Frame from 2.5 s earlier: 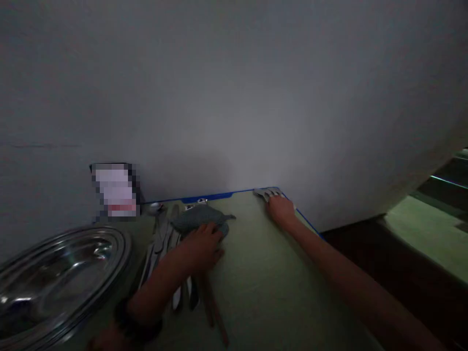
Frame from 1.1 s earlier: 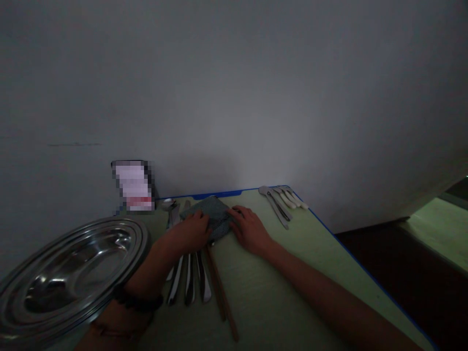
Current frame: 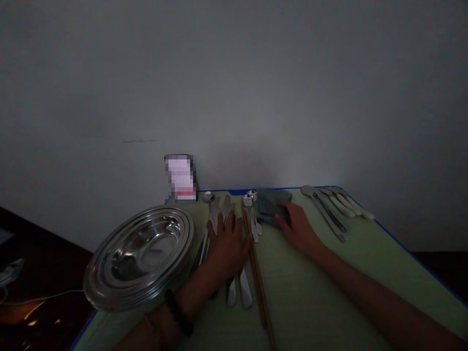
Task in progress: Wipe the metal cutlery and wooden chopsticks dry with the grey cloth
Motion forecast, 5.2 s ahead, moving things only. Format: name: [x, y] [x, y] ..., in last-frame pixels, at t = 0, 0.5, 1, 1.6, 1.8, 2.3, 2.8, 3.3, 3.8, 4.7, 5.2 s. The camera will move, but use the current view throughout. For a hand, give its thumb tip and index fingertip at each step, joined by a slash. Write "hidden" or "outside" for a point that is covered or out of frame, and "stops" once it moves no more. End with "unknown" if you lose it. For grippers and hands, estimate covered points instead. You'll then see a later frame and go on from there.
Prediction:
round-bowled metal spoon: [213, 202] [213, 202] [213, 202] [213, 202] [213, 202] [213, 202] [213, 202] [214, 206] [221, 207] [232, 209] [247, 216]
pair of wooden chopsticks: [257, 271] [257, 271] [256, 275] [251, 266] [250, 268] [246, 261] [245, 258] [243, 254] stops
bunch of metal table knives: [223, 247] [224, 249] [226, 249] [226, 248] [226, 248] [222, 243] [221, 240] [219, 239] [215, 238] stops
left hand: [250, 236]/[242, 220] [245, 231]/[233, 214] [255, 238]/[247, 213] [254, 240]/[252, 218] [256, 243]/[259, 221] [253, 234]/[256, 227] [260, 244]/[255, 219] [248, 231]/[239, 210] [237, 230]/[243, 211] [245, 229]/[255, 218] [257, 247]/[270, 239]
right hand: [278, 215]/[278, 206] [266, 240]/[262, 223] [268, 235]/[264, 223] [277, 223]/[277, 212] stops

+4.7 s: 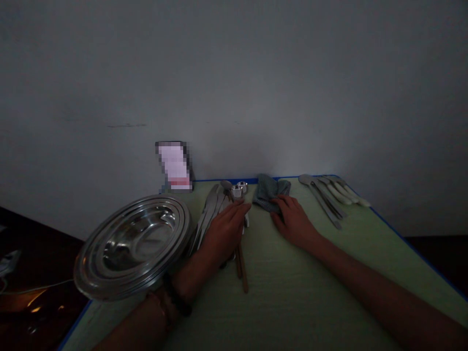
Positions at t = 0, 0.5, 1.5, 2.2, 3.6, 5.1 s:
grey cloth: [271, 192] [270, 192] [271, 193] [270, 193] [259, 197] [271, 192]
round-bowled metal spoon: [227, 196] [244, 203] [248, 198] [243, 199] [248, 200] [252, 202]
left hand: [241, 218]/[252, 207] [254, 235]/[267, 227] [255, 234]/[260, 217] [244, 224]/[243, 211] [251, 220]/[256, 214] [251, 226]/[255, 218]
right hand: [273, 212]/[270, 202] [273, 212]/[271, 201] [273, 213]/[270, 201] [273, 212]/[270, 202] [266, 223]/[256, 212] [270, 216]/[268, 203]

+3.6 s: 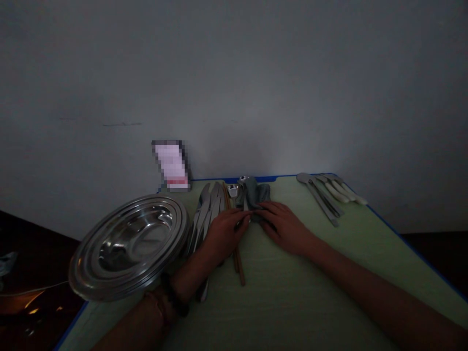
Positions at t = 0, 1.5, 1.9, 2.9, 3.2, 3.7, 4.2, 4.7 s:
grey cloth: [257, 196] [269, 191] [269, 191] [277, 201] [275, 192] [275, 184] [270, 189] [265, 189]
round-bowled metal spoon: [245, 199] [249, 201] [251, 201] [258, 200] [246, 191] [254, 197] [253, 199] [257, 198]
left hand: [248, 219]/[253, 214] [248, 225]/[253, 217] [247, 227]/[252, 218] [256, 226]/[257, 216] [255, 229]/[251, 223] [248, 226]/[250, 220] [247, 225]/[249, 216] [241, 217]/[248, 211]
right hand: [263, 223]/[254, 211] [267, 215]/[265, 202] [267, 216]/[265, 202] [281, 200]/[279, 193] [288, 190]/[282, 191] [286, 190]/[280, 188] [284, 192]/[279, 188] [280, 192]/[274, 189]

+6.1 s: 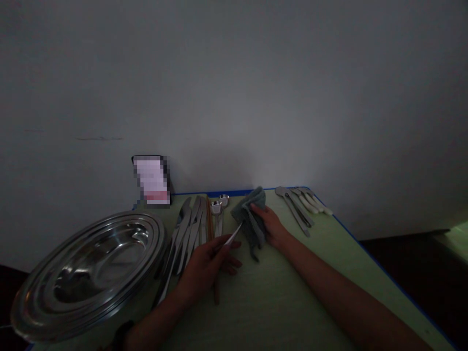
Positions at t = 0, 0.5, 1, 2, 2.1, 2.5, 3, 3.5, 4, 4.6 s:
round-bowled metal spoon: [238, 228] [240, 230] [240, 229] [240, 227] [239, 227] [240, 228] [239, 233] [236, 235] stops
right hand: [251, 205]/[248, 205] [254, 202]/[250, 214] [251, 205]/[249, 206] [248, 207]/[249, 208] [250, 205]/[248, 208] [252, 204]/[249, 208] [250, 210]/[250, 213] [250, 218]/[249, 217] [244, 214]/[245, 215] [247, 217]/[247, 217]

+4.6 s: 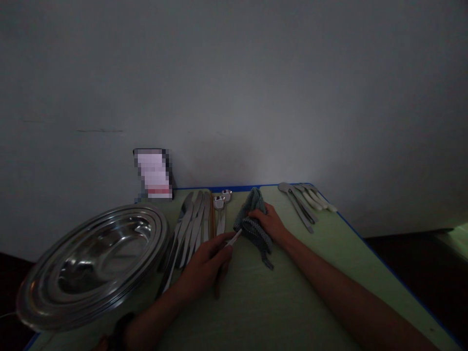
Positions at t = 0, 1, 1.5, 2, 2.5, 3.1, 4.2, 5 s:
round-bowled metal spoon: [239, 232] [238, 231] [233, 219] [233, 218] [238, 221] [235, 230] [235, 231] [228, 220]
left hand: [233, 245]/[237, 235] [230, 243]/[236, 233] [225, 235]/[229, 224] [226, 234]/[229, 224] [229, 238]/[234, 229] [232, 240]/[235, 230] [232, 242]/[236, 232] [227, 234]/[227, 225]
right hand: [250, 212]/[249, 212] [256, 211]/[252, 208] [257, 208]/[254, 202] [253, 206]/[251, 202] [261, 198]/[255, 206] [250, 203]/[245, 209] [252, 201]/[246, 211] [258, 195]/[250, 202]

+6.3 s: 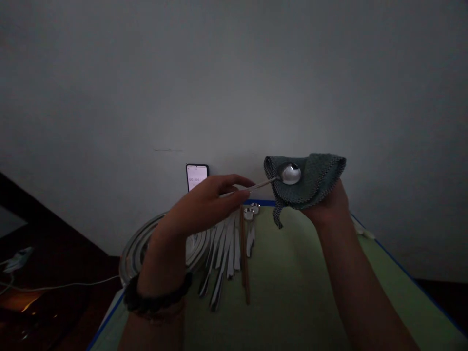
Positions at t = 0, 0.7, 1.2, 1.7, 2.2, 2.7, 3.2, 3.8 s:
grey cloth: [306, 181] [290, 241] [291, 194] [283, 192] [275, 199] [272, 215] [292, 223] [296, 218]
round-bowled metal spoon: [269, 182] [254, 226] [256, 191] [267, 199] [270, 228] [277, 239] [260, 207] [264, 209]
left hand: [249, 196]/[257, 191] [230, 222]/[229, 230] [241, 189]/[240, 202] [265, 194]/[261, 204] [251, 193]/[239, 203] [255, 196]/[246, 202] [238, 196]/[230, 206] [246, 187]/[241, 200]
right hand: [311, 157]/[299, 164] [266, 234]/[262, 228] [282, 183]/[279, 184] [296, 170]/[283, 168] [267, 187]/[264, 198] [257, 205]/[260, 216] [273, 220]/[281, 226] [279, 219]/[285, 224]

